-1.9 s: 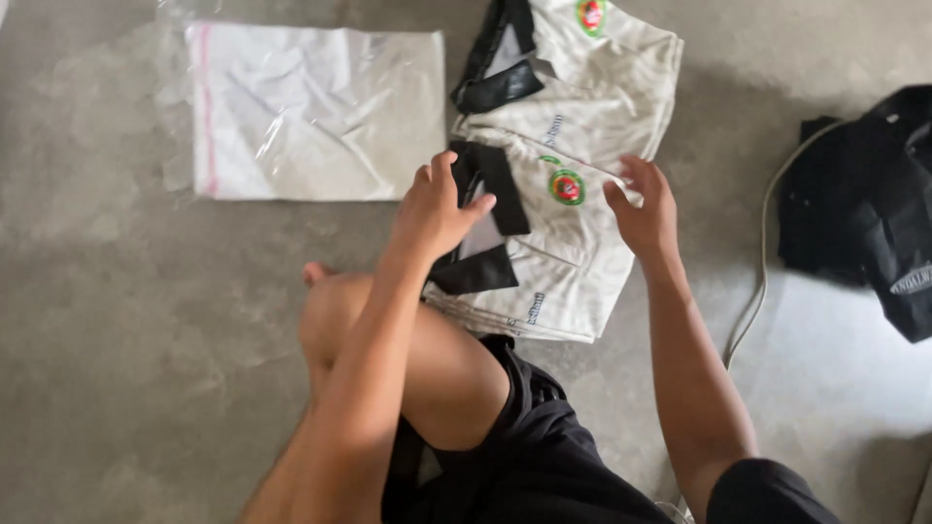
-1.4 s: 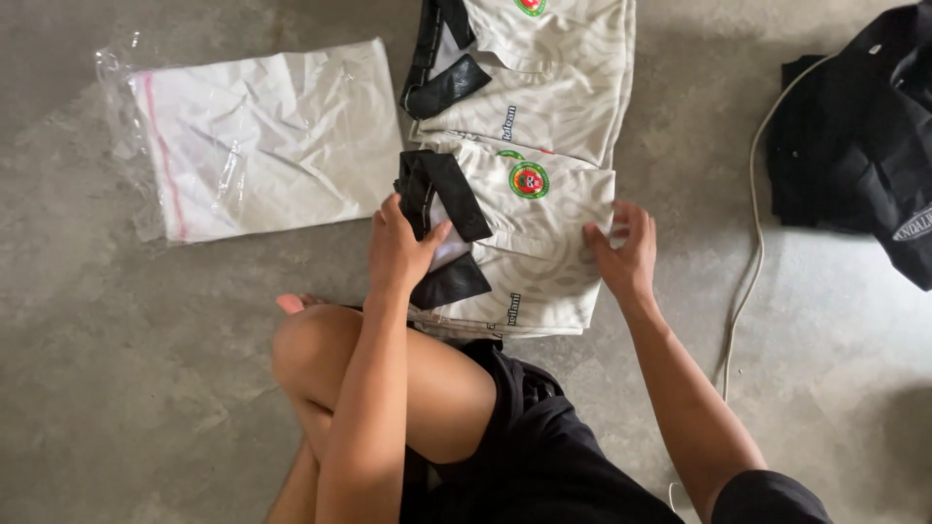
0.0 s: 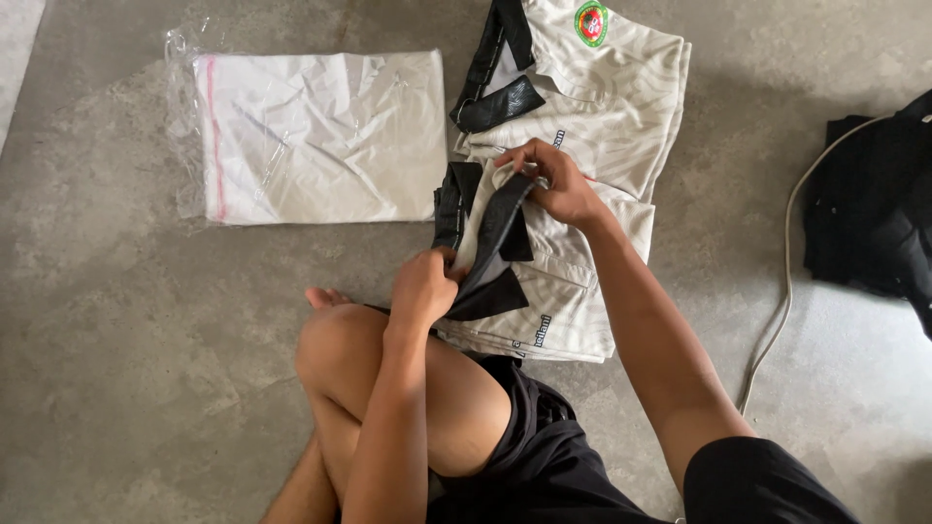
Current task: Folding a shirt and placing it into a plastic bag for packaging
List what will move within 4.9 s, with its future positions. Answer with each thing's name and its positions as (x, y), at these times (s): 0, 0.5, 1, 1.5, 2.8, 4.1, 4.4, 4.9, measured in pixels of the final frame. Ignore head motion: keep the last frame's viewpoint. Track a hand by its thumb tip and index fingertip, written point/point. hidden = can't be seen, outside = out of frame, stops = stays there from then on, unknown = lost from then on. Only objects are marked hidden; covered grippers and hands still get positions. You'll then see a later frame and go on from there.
folded cream polo shirt with black collar: (536, 255) (540, 262) (543, 248) (544, 255) (490, 235) (203, 320) (221, 403) (213, 420)
left hand: (457, 269)/(455, 260) (488, 300)/(440, 270) (493, 282)/(451, 261) (474, 276)/(456, 271) (404, 241)/(403, 239) (142, 367)/(149, 363) (129, 456)/(139, 451) (172, 456)/(132, 476)
right hand: (522, 192)/(513, 171) (493, 193)/(492, 162) (529, 166)/(528, 149) (521, 164)/(531, 158) (491, 127)/(492, 127) (154, 248)/(167, 241) (181, 326)/(193, 318) (187, 349)/(187, 319)

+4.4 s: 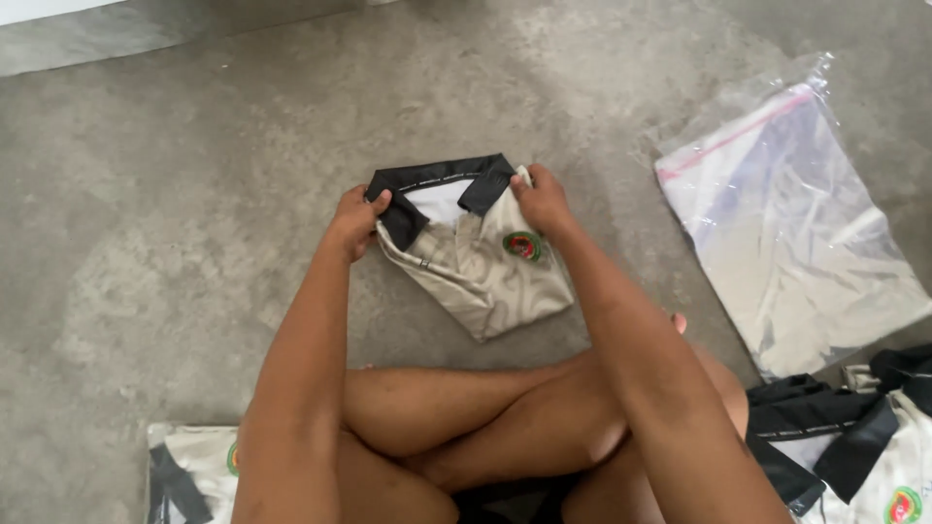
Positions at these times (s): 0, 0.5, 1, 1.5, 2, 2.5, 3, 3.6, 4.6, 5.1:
left hand: (388, 189)/(384, 189) (407, 228)/(373, 202) (391, 243)/(372, 220) (401, 273)/(376, 247) (446, 249)/(414, 208) (450, 232)/(419, 197) (388, 199)/(381, 184) (378, 196)/(372, 185) (382, 187)/(376, 196) (411, 201)/(366, 181)
right hand: (519, 173)/(522, 174) (519, 197)/(536, 179) (525, 203)/(558, 168) (527, 233)/(554, 201) (491, 214)/(502, 173) (490, 197)/(501, 163) (454, 227)/(449, 191) (419, 255)/(409, 217) (429, 240)/(420, 214) (442, 234)/(440, 202)

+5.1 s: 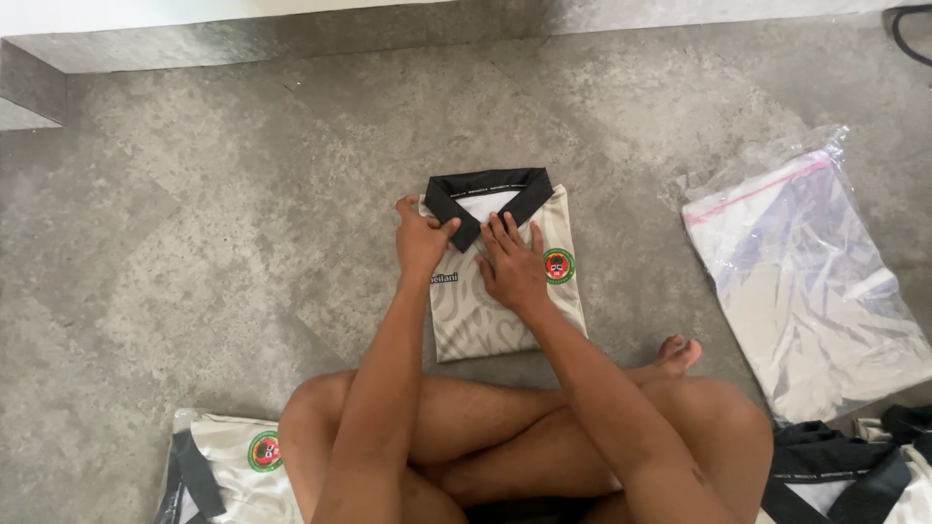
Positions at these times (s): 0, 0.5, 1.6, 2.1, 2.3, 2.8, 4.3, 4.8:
left hand: (455, 222)/(414, 200) (463, 229)/(424, 199) (480, 235)/(454, 212) (475, 234)/(478, 225) (474, 238)/(480, 223) (473, 253)/(458, 235) (459, 273)/(432, 262) (487, 266)/(478, 251)
right hand: (480, 256)/(482, 226) (505, 242)/(510, 224) (501, 249)/(494, 221) (500, 253)/(483, 224) (499, 254)/(483, 226) (493, 267)/(527, 220) (569, 263)/(583, 250) (679, 257)/(696, 233)

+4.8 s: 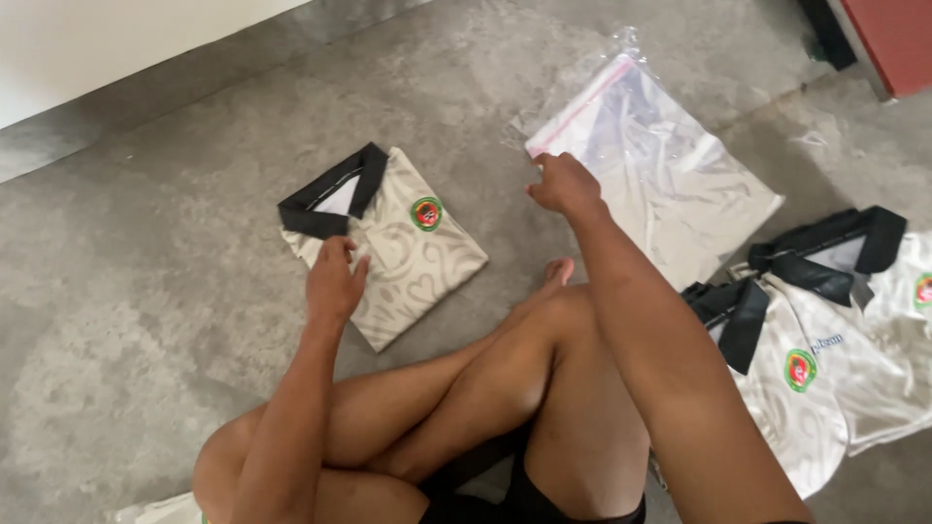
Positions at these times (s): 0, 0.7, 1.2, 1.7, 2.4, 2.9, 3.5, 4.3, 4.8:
single clear plastic bag: hidden hidden hidden hidden (625, 174) (605, 168) (586, 163) (502, 157) (431, 174)
left hand: (365, 260)/(350, 249) (507, 256)/(511, 233) (524, 234)/(517, 200) (524, 201)/(511, 196) (516, 193)/(510, 195) (480, 185)/(479, 184) (480, 190)/(475, 188) (402, 228)/(381, 215) (348, 252)/(328, 228)
right hand: (527, 188)/(537, 163) (572, 214)/(578, 175) (581, 217)/(570, 192) (574, 244)/(568, 210) (572, 244)/(582, 196) (573, 240)/(587, 199) (579, 236)/(593, 197) (583, 227)/(608, 191) (534, 240)/(519, 210)

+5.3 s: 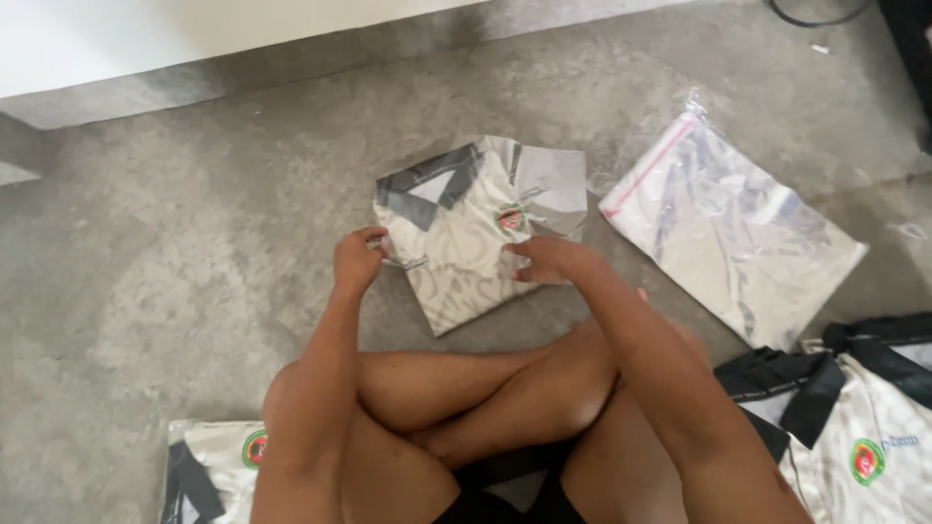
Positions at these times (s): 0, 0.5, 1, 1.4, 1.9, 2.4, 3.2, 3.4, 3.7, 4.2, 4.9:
single clear plastic bag: (481, 208) (477, 227) (459, 226) (436, 205) (432, 199) (435, 199) (480, 214) (482, 219) (468, 218) (476, 236) (436, 222)
left hand: (382, 246)/(385, 232) (379, 240)/(346, 244) (431, 253)/(427, 234) (442, 263)/(424, 232) (444, 271)/(435, 248) (433, 248)/(435, 248) (434, 239)/(444, 220) (437, 261)/(454, 221) (469, 272)/(469, 225) (455, 264)/(467, 222) (412, 233)/(433, 207)
right hand: (509, 273)/(507, 247) (484, 293)/(480, 267) (478, 295)/(470, 263) (472, 292)/(466, 259) (473, 283)/(475, 245) (475, 270)/(488, 267) (490, 216)/(513, 180) (496, 221)/(502, 203) (500, 220)/(503, 218) (500, 226)/(519, 202) (469, 229)/(472, 218)

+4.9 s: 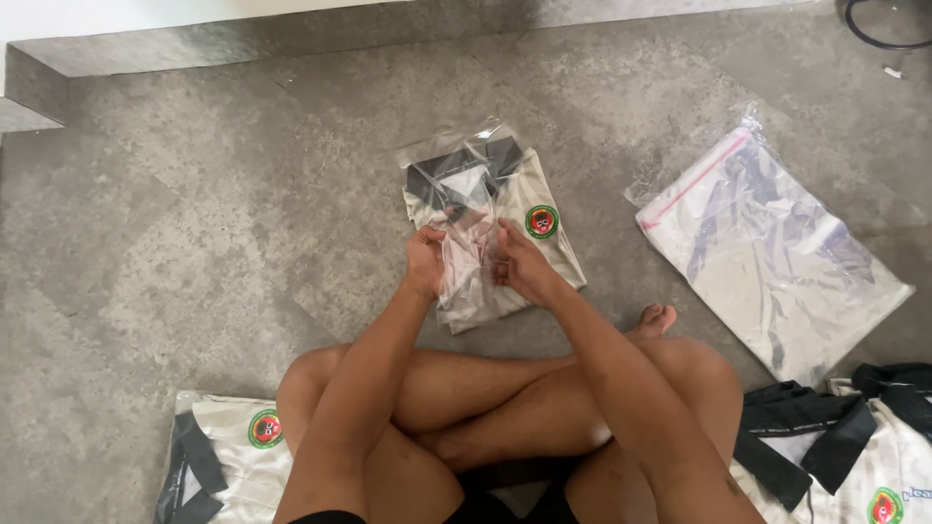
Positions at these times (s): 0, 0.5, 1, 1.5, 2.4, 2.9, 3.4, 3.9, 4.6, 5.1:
single clear plastic bag: (466, 221) (470, 185) (460, 205) (457, 216) (445, 217) (446, 204) (442, 201) (436, 197) (421, 194) (399, 237)
left hand: (441, 231)/(466, 205) (431, 224)/(412, 215) (405, 242)/(396, 237) (460, 245)/(448, 230) (492, 275)/(473, 230) (495, 303)/(491, 270) (467, 253)/(470, 244) (481, 257)/(473, 244) (439, 249)/(428, 244) (477, 317)/(455, 281)
right hand: (499, 232)/(502, 219) (527, 232)/(542, 191) (527, 234)/(532, 209) (513, 254)/(504, 226) (521, 252)/(552, 209) (535, 245)/(565, 209) (536, 219)/(562, 212) (503, 260)/(542, 213) (546, 252)/(580, 224) (555, 253)/(566, 247)

